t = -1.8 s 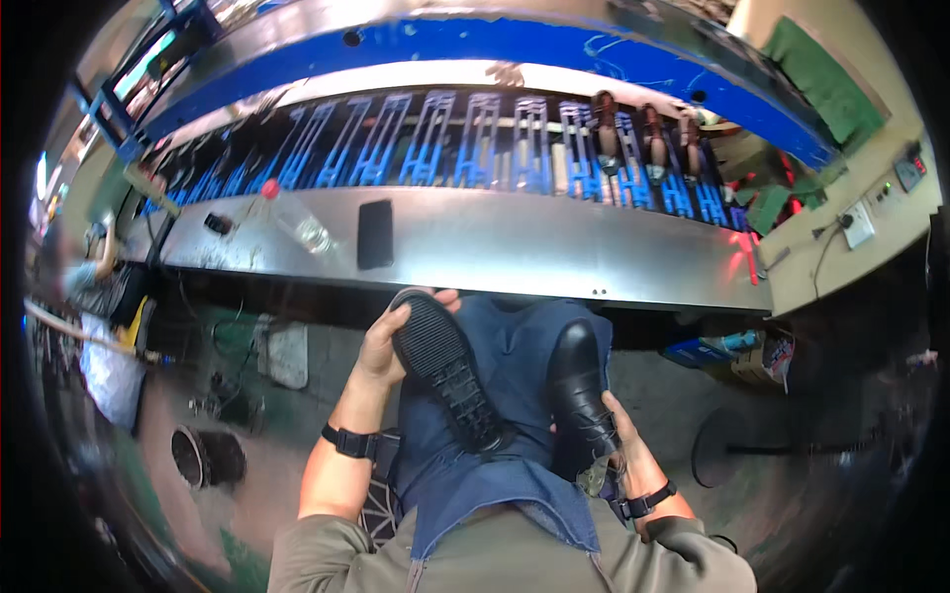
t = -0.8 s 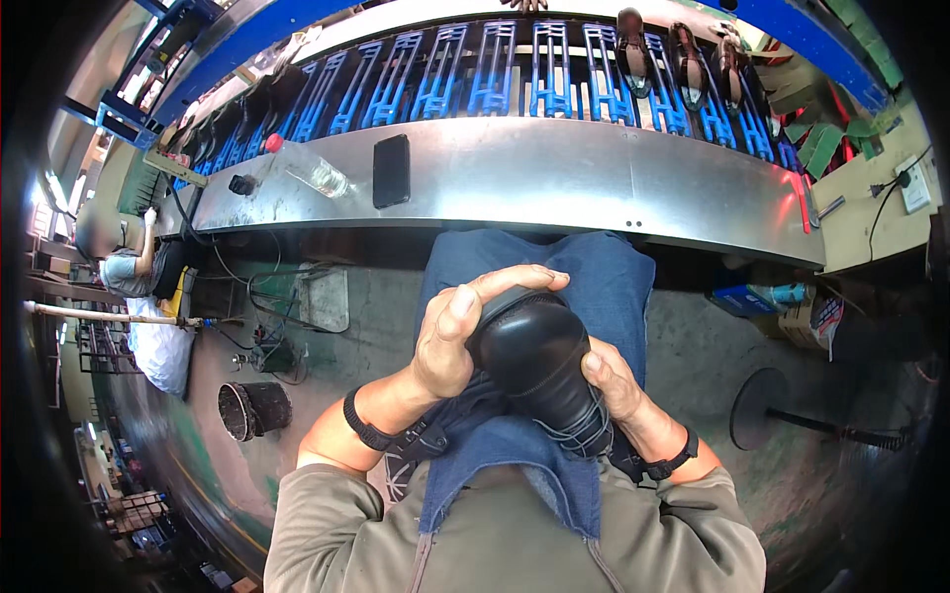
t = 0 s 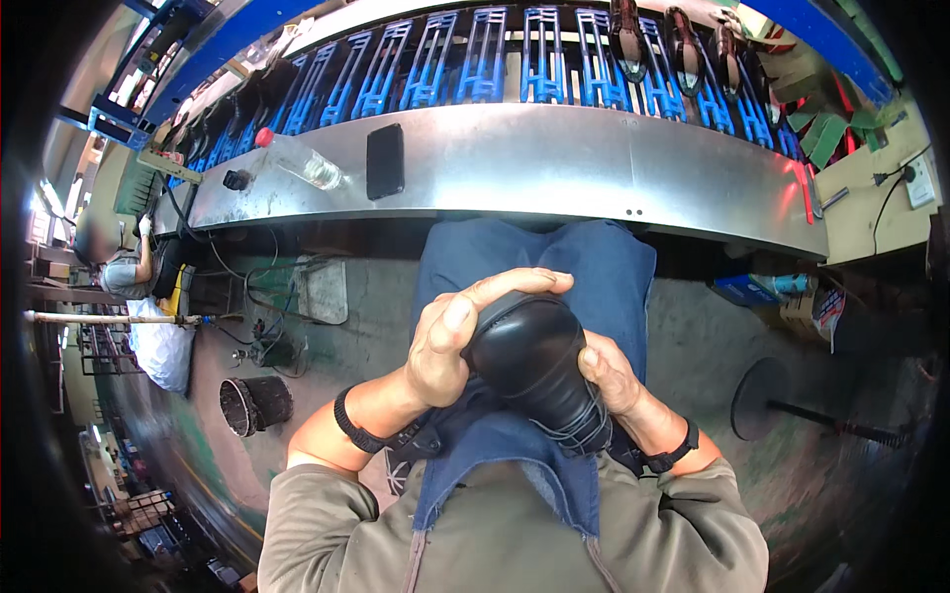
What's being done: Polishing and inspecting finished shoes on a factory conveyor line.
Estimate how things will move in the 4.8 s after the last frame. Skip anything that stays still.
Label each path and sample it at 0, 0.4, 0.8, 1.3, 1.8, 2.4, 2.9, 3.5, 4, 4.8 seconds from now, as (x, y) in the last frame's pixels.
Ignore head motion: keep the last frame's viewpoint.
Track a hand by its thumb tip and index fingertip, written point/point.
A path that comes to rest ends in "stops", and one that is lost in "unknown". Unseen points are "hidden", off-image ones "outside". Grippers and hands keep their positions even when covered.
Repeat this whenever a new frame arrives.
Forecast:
black leather lace-up shoe: (540, 368) (551, 362) (502, 315) (474, 345) (492, 346) (498, 367) (512, 346) (546, 208) (550, 231) (557, 209)
black rubber sole: (497, 307) (529, 289) (525, 242) (547, 363) (565, 373) (540, 334) (563, 344) (547, 293) (571, 311) (560, 244)
left hand: (459, 297)/(546, 278) (543, 357)/(528, 262) (511, 295)/(472, 238) (452, 298)/(487, 244) (495, 286)/(453, 192) (485, 278)/(489, 227) (486, 252)/(516, 251) (484, 303)/(499, 235) (563, 329)/(556, 291) (560, 244)/(547, 221)
right hand: (584, 351)/(536, 330) (586, 344)/(544, 328) (542, 324)/(537, 308) (496, 296)/(498, 225) (505, 284)/(507, 219) (524, 371)/(513, 256) (573, 403)/(577, 347) (525, 246)/(537, 167) (568, 250)/(574, 209) (567, 253)/(577, 220)

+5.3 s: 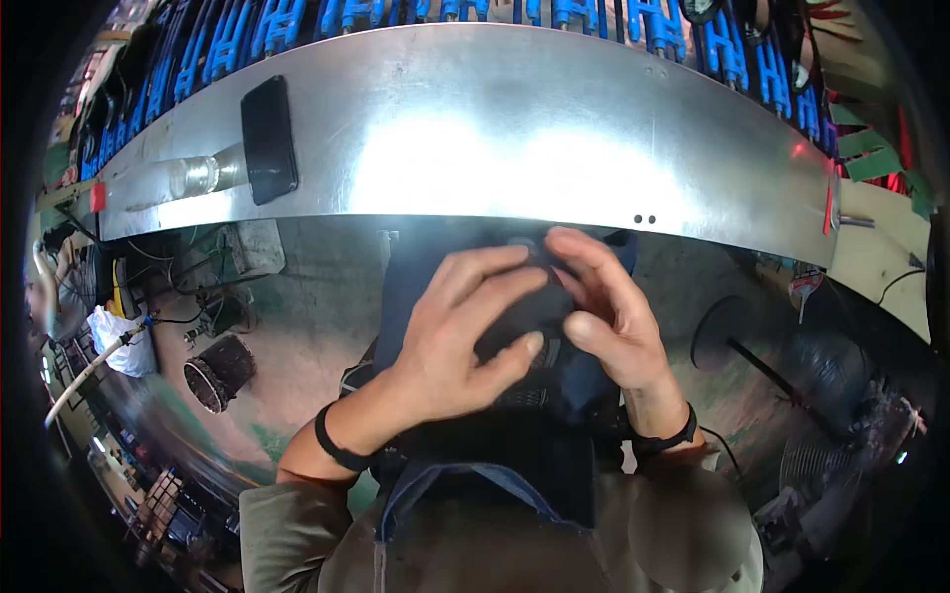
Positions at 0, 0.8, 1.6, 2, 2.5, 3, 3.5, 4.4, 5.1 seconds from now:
black leather lace-up shoe: (522, 259) (595, 531) outside (482, 543) (546, 467) (533, 424) (591, 469) (554, 96) outside
black rubber sole: (531, 334) (574, 480) (548, 458) (534, 444) (572, 422) (601, 403) (624, 387) (604, 104) hidden
left hand: (535, 352)/(532, 281) (531, 467)/(529, 391) (490, 567)/(397, 439) (452, 494)/(465, 403) (549, 406)/(509, 328) (544, 380)/(503, 300) (454, 365)/(508, 355) (530, 135)/(515, 64) (398, 37)/outside
right hand: (554, 340)/(556, 245) (710, 471)/(626, 425) (538, 537)/(566, 454) (479, 492)/(525, 417) (547, 387)/(579, 275) (541, 331)/(545, 259) (681, 452)/(663, 394) (692, 102)/(659, 92) (681, 22)/outside

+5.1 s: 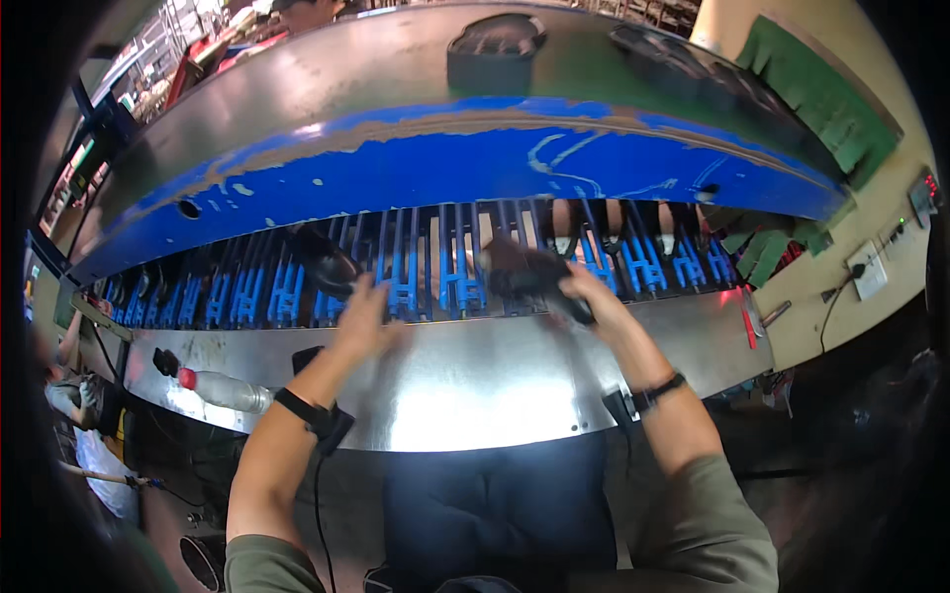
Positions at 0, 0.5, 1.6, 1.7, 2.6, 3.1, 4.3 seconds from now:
black leather lace-up shoe: (534, 274) (574, 382) outside outside outside outside outside
black rubber sole: (497, 37) (482, 36) (444, 500) (445, 509) (473, 563) (481, 565) (514, 543)
left hand: (400, 328)/(385, 282) (520, 77)/(499, 40) (405, 460)/(391, 436) (402, 470)/(413, 459) outside/(526, 580) outside/(535, 584) outside/(511, 575)
right hand: (562, 289)/(548, 267) (594, 412)/(615, 391) (595, 535)/(596, 514) (600, 546)/(590, 522) outside/(523, 589) outside/(522, 587) outside/(536, 587)

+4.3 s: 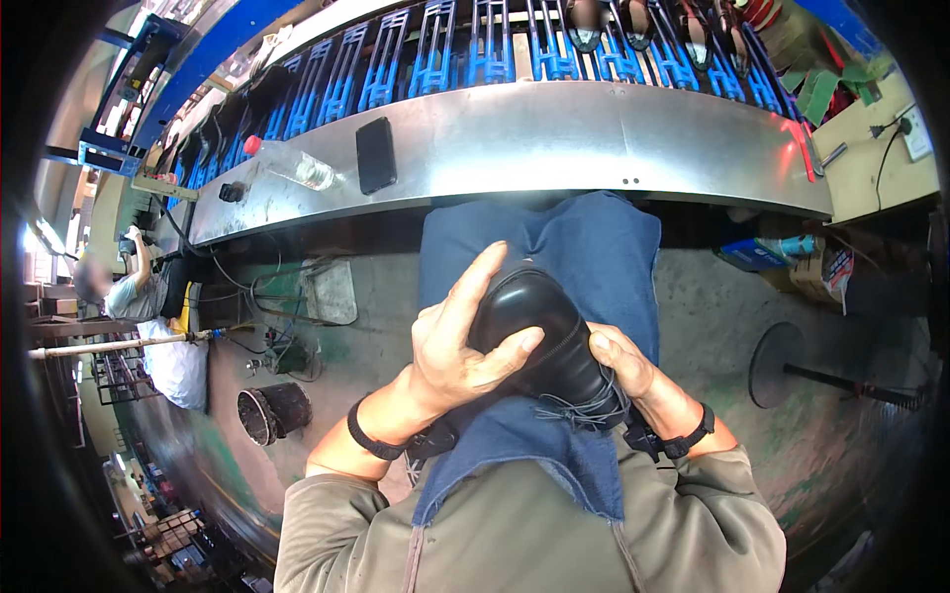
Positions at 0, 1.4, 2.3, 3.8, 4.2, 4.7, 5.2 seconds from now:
black leather lace-up shoe: (546, 348) (530, 294) (524, 189) (632, 292) (585, 265) (580, 256) (518, 288)
black rubber sole: (522, 270) hidden (530, 270) (579, 288) (529, 240) (520, 237) (569, 305)
left hand: (538, 340)/(494, 245) (493, 212)/(524, 219) (529, 276)/(511, 228) (555, 310)/(597, 210) (607, 301)/(504, 181) (588, 286)/(512, 171) (470, 241)/(539, 233)
right hand: (595, 335)/(541, 335) (555, 361)/(568, 318) (553, 225)/(557, 193) (672, 280)/(608, 245) (641, 327)/(588, 260) (634, 347)/(596, 251) (563, 263)/(565, 181)

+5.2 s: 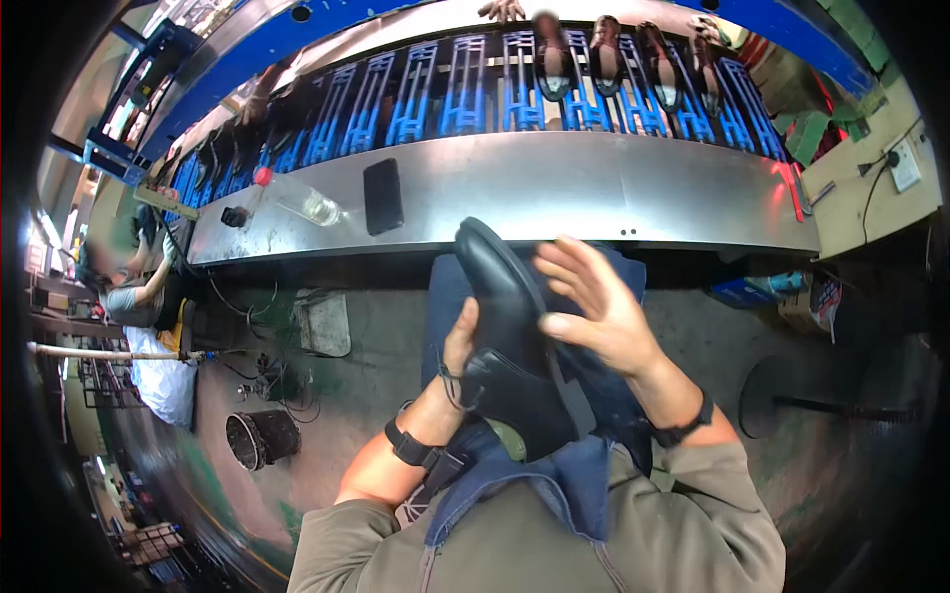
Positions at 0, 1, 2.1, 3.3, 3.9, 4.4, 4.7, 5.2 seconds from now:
black leather lace-up shoe: (508, 344) (634, 337) (414, 97) hidden (286, 111) stops
black rubber sole: (555, 356) (640, 319) hidden hidden hidden hidden hidden hidden
black leather lace-up shoe: (551, 56) hidden (554, 49) (661, 152) (746, 413) (639, 365) (618, 395) (637, 403)
black rubber sole: hidden hidden hidden outside (496, 335) (497, 336) (514, 327) (557, 333)
left hand: (465, 296)/(529, 288) (578, 377)/(602, 317) (436, 134)/(417, 105) (705, 30)/(709, 8) (477, 302)/(459, 289) (421, 266)/(471, 240) (439, 269)/(534, 258) (516, 313)/(594, 297)
right hand: (549, 323)/(554, 243) (679, 311)/(651, 317) (559, 95)/(571, 72) (647, 219)/(665, 191) (707, 245)/(708, 223) (664, 343)/(617, 351) (632, 360)/(592, 349) (631, 372)/(581, 362)

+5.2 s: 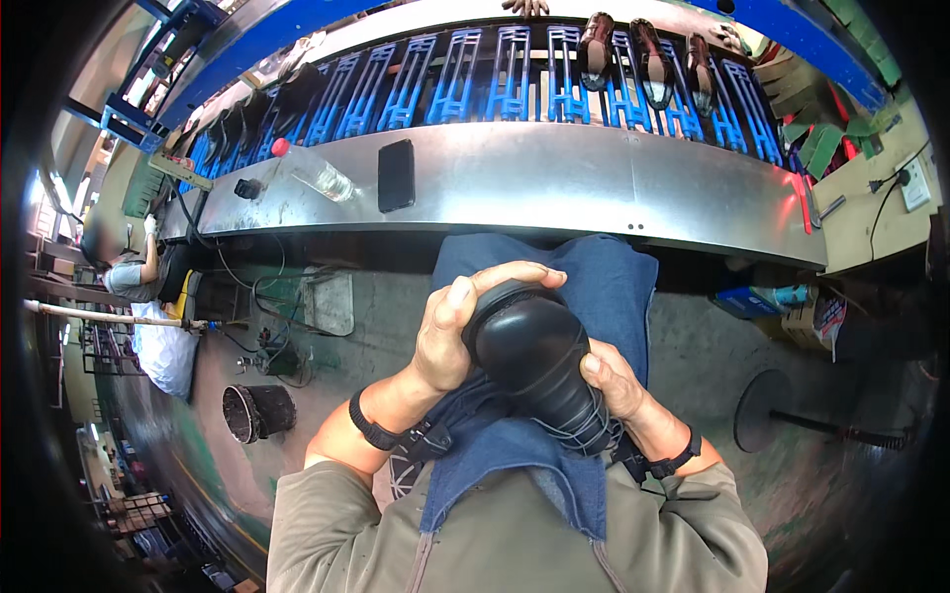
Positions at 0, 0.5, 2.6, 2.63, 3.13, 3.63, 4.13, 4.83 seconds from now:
black leather lace-up shoe: (542, 368) (544, 366) (474, 334) (476, 336) (488, 350) (522, 340) (507, 338) (549, 225)
black rubber sole: (494, 301) (500, 297) (536, 325) (536, 330) (534, 316) (583, 341) (547, 301) (544, 303)
left hand: (450, 276)/(540, 271) (458, 285)/(542, 274) (456, 270)/(494, 258) (455, 273)/(495, 263) (468, 287)/(519, 282) (503, 300)/(545, 277) (478, 279)/(533, 284) (488, 323)/(502, 251)
right hand: (584, 355)/(541, 344) (585, 351)/(544, 343) (539, 322)/(553, 307) (542, 312)/(557, 294) (506, 335)/(521, 264) (554, 251)/(543, 226) (551, 348)/(561, 289) (528, 259)/(542, 178)

